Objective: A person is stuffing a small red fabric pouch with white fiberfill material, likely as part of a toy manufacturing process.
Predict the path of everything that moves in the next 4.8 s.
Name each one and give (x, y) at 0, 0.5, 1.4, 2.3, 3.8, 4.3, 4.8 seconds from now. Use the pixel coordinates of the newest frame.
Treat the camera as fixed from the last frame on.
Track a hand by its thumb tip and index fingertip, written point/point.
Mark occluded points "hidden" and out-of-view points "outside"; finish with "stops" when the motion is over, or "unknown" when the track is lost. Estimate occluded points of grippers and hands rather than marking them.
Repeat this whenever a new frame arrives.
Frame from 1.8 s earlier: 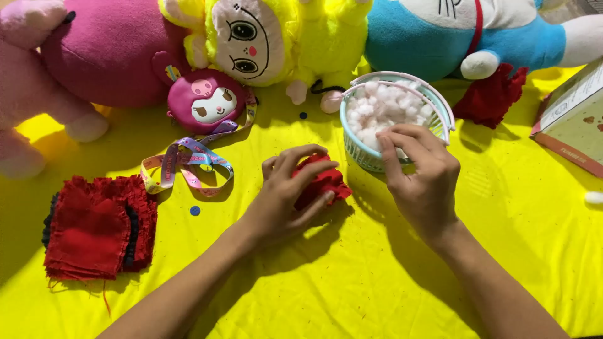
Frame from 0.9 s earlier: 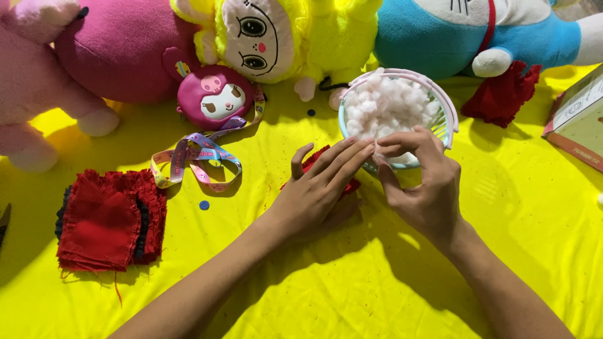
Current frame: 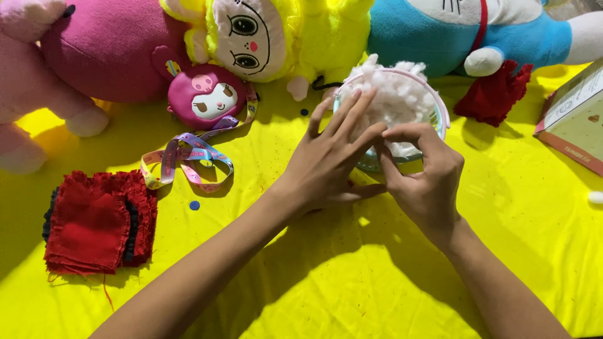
left hand: (381, 189)/(385, 126) (386, 153)/(381, 136) (385, 135)/(392, 131) (383, 138)/(393, 128) (316, 194)/(318, 142) (318, 193)/(325, 156) (318, 188)/(323, 151)
right hand: (375, 145)/(386, 130) (387, 129)/(401, 125) (408, 110)/(432, 122) (412, 113)/(402, 145) (345, 172)/(332, 169) (333, 183)/(332, 168) (336, 196)/(326, 185)

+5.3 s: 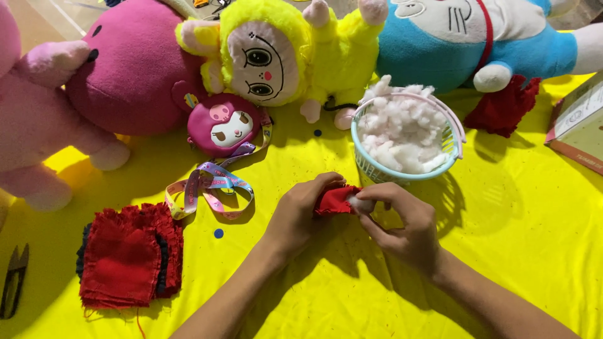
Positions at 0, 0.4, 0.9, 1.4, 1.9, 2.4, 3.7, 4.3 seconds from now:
small red fabric pouch: (336, 200) (333, 215) (343, 215) (343, 211) (351, 218) (354, 220) (373, 241) (357, 213)
left hand: (337, 212)/(344, 178) (341, 225)/(339, 193) (336, 217)/(348, 191) (337, 205)/(333, 183) (348, 222)/(348, 194) (345, 223)/(348, 198) (365, 225)/(374, 224) (342, 207)/(348, 194)
right hand: (353, 210)/(356, 194) (350, 222)/(350, 216) (352, 215)/(348, 192) (355, 207)/(352, 182) (350, 215)/(350, 201) (352, 217)/(346, 202) (340, 235)/(338, 231) (356, 209)/(338, 206)

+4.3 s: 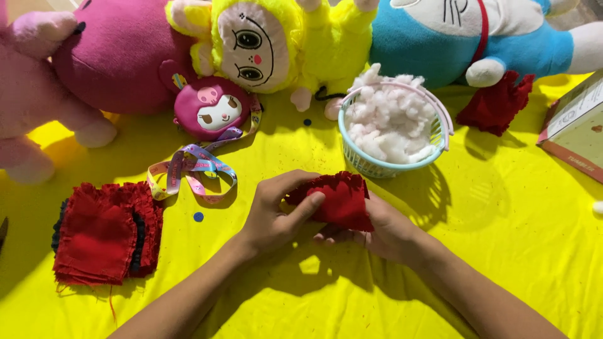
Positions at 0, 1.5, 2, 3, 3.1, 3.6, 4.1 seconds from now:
small red fabric pouch: (336, 201) (317, 183) (360, 182) (358, 183) (359, 183) (360, 183) (344, 172)
white fiberfill tuft: hidden hidden (384, 144) (375, 146) (377, 146) (379, 148) (367, 154)
left hand: (320, 193)/(327, 181) (307, 188)/(323, 182) (359, 173)/(373, 142) (360, 181)/(365, 138) (359, 180)/(367, 140) (359, 179)/(371, 138) (359, 163)/(358, 147)
right hand: (337, 198)/(321, 195) (379, 164)/(385, 160) (394, 146)/(383, 145) (374, 157)/(379, 159) (378, 154)/(380, 159) (381, 152)/(389, 150) (360, 171)/(367, 151)

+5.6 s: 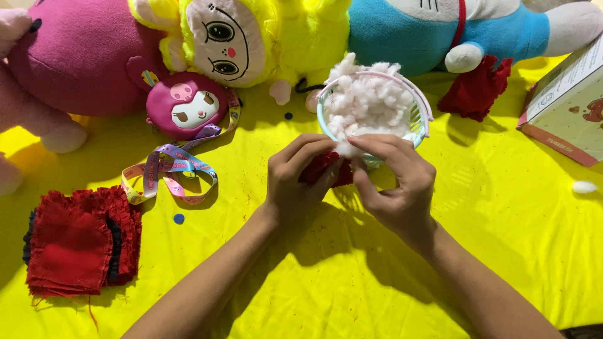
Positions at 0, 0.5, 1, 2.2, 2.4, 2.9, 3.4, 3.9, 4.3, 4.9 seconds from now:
small red fabric pouch: (327, 169) (327, 168) (330, 171) (323, 164) (323, 164) (325, 167) (318, 170) (309, 176) (309, 179) (312, 170)
white fiberfill tuft: (347, 149) (362, 145) (357, 153) (364, 131) (362, 132) (351, 147) (350, 159) (346, 180) stops
left hand: (341, 159)/(339, 145) (340, 159)/(335, 145) (344, 159)/(342, 149) (335, 157)/(328, 143) (334, 159)/(328, 142) (336, 156)/(332, 144) (316, 152)/(320, 145) (305, 162)/(300, 154) (316, 171)/(302, 154) (322, 179)/(313, 147)
right hand: (353, 157)/(351, 142) (376, 139)/(373, 134) (353, 152)/(351, 146) (360, 138)/(370, 136) (364, 140)/(367, 147) (349, 153)/(354, 136) (353, 162)/(353, 157) (323, 183)/(330, 169) (319, 191)/(322, 176) (340, 186)/(329, 172)

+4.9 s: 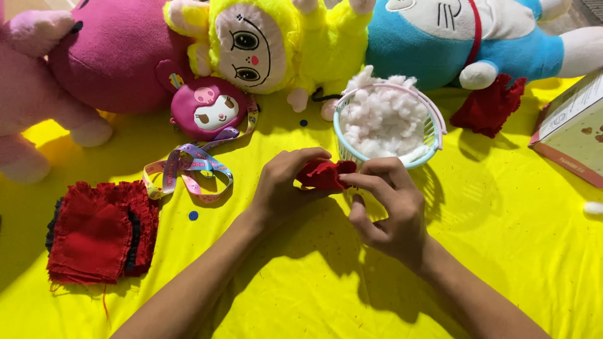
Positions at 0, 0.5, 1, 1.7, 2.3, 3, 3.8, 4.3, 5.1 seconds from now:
small red fabric pouch: (327, 175) (326, 176) (328, 184) (327, 172) (325, 162) (328, 171) (337, 167) stops
left hand: (335, 186)/(328, 153) (333, 181)/(332, 159) (340, 193)/(333, 159) (319, 176)/(330, 134) (305, 167)/(320, 131) (331, 196)/(315, 152) (330, 186)/(324, 151) (334, 188)/(334, 152) (335, 188)/(335, 150)
right hand: (354, 193)/(344, 178) (349, 182)/(344, 179) (353, 187)/(353, 172) (347, 190)/(343, 190) (348, 187)/(353, 173) (347, 185)/(350, 176) (343, 188)/(365, 160) (343, 188)/(361, 163) (337, 194)/(349, 174)

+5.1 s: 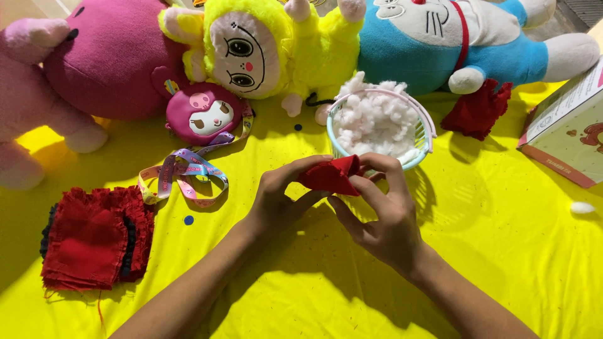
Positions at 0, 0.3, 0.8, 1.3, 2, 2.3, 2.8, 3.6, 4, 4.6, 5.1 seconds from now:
small red fabric pouch: (331, 175) (322, 176) (322, 181) (321, 190) (321, 209) (318, 196) (326, 194) (338, 208) (337, 208) (335, 212) (337, 207)
left hand: (329, 192)/(329, 154) (320, 187)/(321, 160) (324, 191)/(320, 161) (326, 194)/(325, 182) (323, 184)/(325, 205) (318, 177)/(318, 195) (329, 177)/(331, 162) (332, 188)/(355, 157) (331, 191)/(351, 168) (335, 190)/(347, 174) (333, 192)/(345, 154)
right hand: (331, 197)/(342, 178) (330, 196)/(341, 174) (322, 207)/(329, 182) (318, 220)/(321, 194) (308, 231)/(315, 207) (309, 223)/(323, 189) (348, 176)/(355, 154) (341, 172)/(352, 143) (345, 171)/(357, 143) (329, 180)/(348, 138) (378, 174)/(357, 146)

